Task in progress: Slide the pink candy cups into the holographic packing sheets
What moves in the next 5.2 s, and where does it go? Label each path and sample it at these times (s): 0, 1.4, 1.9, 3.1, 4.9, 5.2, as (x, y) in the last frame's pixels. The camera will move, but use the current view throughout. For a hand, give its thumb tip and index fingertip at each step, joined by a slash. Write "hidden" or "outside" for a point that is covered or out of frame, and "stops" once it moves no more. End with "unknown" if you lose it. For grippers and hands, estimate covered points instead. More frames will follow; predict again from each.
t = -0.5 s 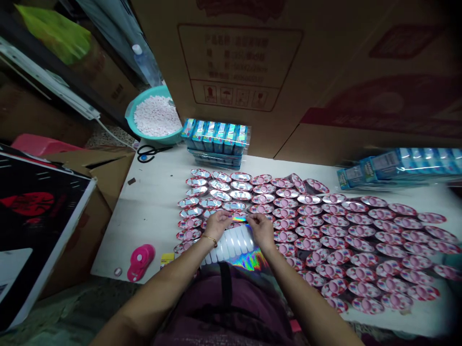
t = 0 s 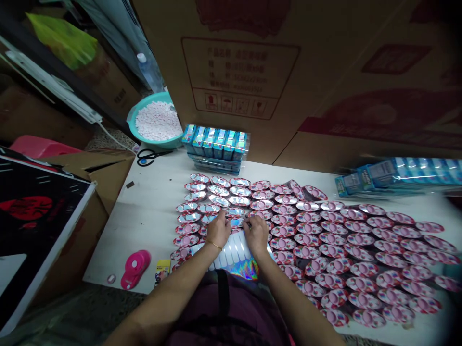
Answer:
holographic sticker sheet: (235, 258) (236, 274) (230, 272) (230, 272) (173, 293) (185, 310)
holographic sticker strip: hidden hidden (196, 248) (185, 232) hidden hidden
left hand: (229, 222)/(228, 214) (221, 251)/(219, 251) (179, 245)/(195, 242) (175, 232)/(177, 224) (215, 256)/(212, 251) (188, 258)/(203, 249)
right hand: (245, 221)/(245, 223) (243, 254)/(237, 251) (202, 241)/(205, 244) (193, 230)/(196, 231) unknown

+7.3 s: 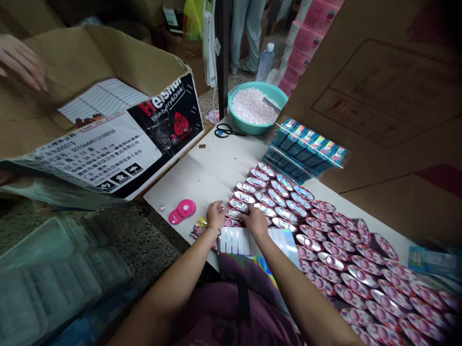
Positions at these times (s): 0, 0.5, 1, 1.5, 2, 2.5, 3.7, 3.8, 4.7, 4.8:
holographic sticker sheet: (256, 258) (271, 263) (281, 271) (284, 271) (265, 264) (265, 264) (268, 266) (265, 266) (306, 321) (314, 324)
holographic sticker strip: hidden hidden hidden (310, 255) (264, 223) (263, 217) hidden hidden hidden hidden
left hand: (226, 208)/(222, 203) (250, 226)/(247, 217) (268, 234)/(264, 233) (271, 238)/(270, 234) (258, 219)/(255, 219) (257, 213)/(251, 210) (233, 229)/(235, 221) (227, 242)/(225, 231) (270, 303)/(268, 275) (277, 314)/(276, 288)
right hand: (241, 214)/(245, 214) (281, 220)/(278, 218) (299, 248)/(289, 236) (321, 249)/(317, 253) (276, 224)/(273, 227) (273, 219)/(270, 223) (305, 242)/(299, 233) (306, 259)/(306, 248) (373, 343)/(360, 306) outside/(369, 316)

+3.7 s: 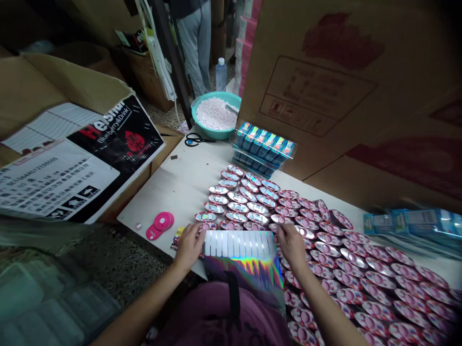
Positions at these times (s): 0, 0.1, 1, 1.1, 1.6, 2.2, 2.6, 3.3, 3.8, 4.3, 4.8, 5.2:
holographic sticker sheet: (242, 259) (241, 260) (271, 299) (277, 299) outside outside (175, 344) (256, 284) (288, 260) (278, 254) stops
holographic sticker strip: hidden hidden hidden hidden hidden hidden hidden hidden (254, 276) (215, 257) (203, 231) (204, 227)
left hand: (206, 231)/(208, 223) (201, 246)/(200, 235) (233, 290)/(231, 266) (239, 298)/(238, 276) outside outside outside (249, 268)/(252, 268) (246, 260)/(247, 262) (197, 257)/(208, 253) (194, 231)/(195, 231) (195, 228)/(196, 228)
right hand: (272, 229)/(268, 223) (274, 244)/(275, 235) (321, 302)/(313, 274) (330, 305)/(320, 280) outside (236, 227)/(227, 219) (227, 231)/(220, 221) unknown

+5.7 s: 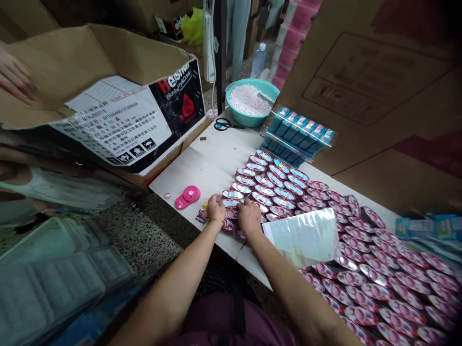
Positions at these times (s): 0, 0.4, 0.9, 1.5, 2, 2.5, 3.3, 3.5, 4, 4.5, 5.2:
holographic sticker strip: hidden hidden hidden (240, 222) (230, 213) (229, 213) (231, 213) (231, 213) (231, 213) hidden hidden
holographic sticker strip: hidden hidden hidden hidden hidden hidden hidden hidden (287, 230) (260, 208) (259, 206)
left hand: (221, 202)/(221, 197) (262, 227)/(261, 218) (269, 225)/(268, 229) (230, 219)/(231, 219) (223, 211)/(221, 204) (222, 212)/(222, 202) (265, 218)/(263, 214) (269, 218)/(266, 224) (266, 219)/(266, 223) (252, 204)/(251, 206) (250, 203)/(249, 204)
right hand: (243, 207)/(239, 205) (277, 206)/(265, 196) (284, 234)/(275, 229) (250, 216)/(247, 221) (241, 214)/(239, 216) (240, 213)/(239, 215) (279, 212)/(275, 206) (282, 220)/(276, 213) (298, 229)/(295, 232) (271, 209)/(270, 213) (268, 206)/(267, 209)

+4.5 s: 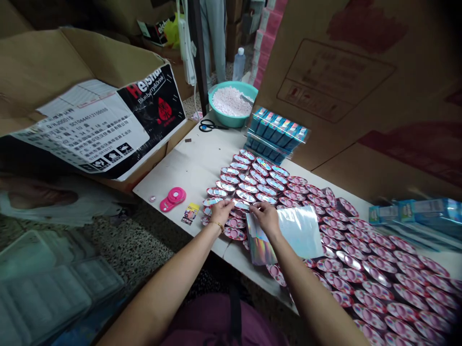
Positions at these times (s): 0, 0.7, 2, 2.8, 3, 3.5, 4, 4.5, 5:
holographic sticker sheet: (286, 235) (286, 235) (295, 236) (291, 236) (291, 236) (291, 236) (291, 236) (291, 236) (294, 240)
left hand: (234, 203)/(234, 204) (234, 201)/(233, 202) (264, 215)/(263, 215) (204, 225)/(205, 227) (190, 221)/(202, 224) (203, 221)/(202, 221) (205, 220)/(203, 219) (205, 219)/(201, 213) (272, 223)/(273, 226)
right hand: (252, 206)/(251, 210) (250, 203)/(250, 207) (292, 227)/(287, 227) (223, 230)/(221, 233) (217, 229)/(216, 231) (218, 227)/(218, 228) (220, 228)/(220, 228) (224, 224)/(225, 221) (285, 223)/(274, 217)

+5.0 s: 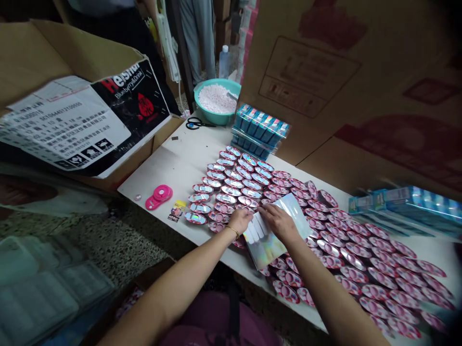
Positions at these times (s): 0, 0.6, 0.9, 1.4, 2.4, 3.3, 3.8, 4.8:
holographic sticker sheet: (274, 231) (280, 225) (280, 225) (280, 225) (280, 225) (284, 234) (279, 238) (289, 233)
holographic sticker strip: hidden (245, 221) (224, 215) (222, 208) (224, 208) (225, 208) (225, 208) hidden
holographic sticker strip: hidden hidden hidden hidden hidden hidden (279, 211) (249, 200)
left hand: (254, 216)/(256, 218) (228, 210)/(236, 212) (219, 214)/(218, 212) (215, 200)/(215, 200) (215, 203)/(216, 196) (264, 220)/(263, 220) (254, 206)/(258, 209) (243, 197)/(242, 198)
right hand: (266, 215)/(257, 210) (255, 220)/(255, 224) (231, 214)/(232, 218) (231, 208)/(233, 215) (232, 208)/(236, 205) (279, 220)/(270, 215) (286, 213)/(283, 217) (257, 201)/(258, 204)

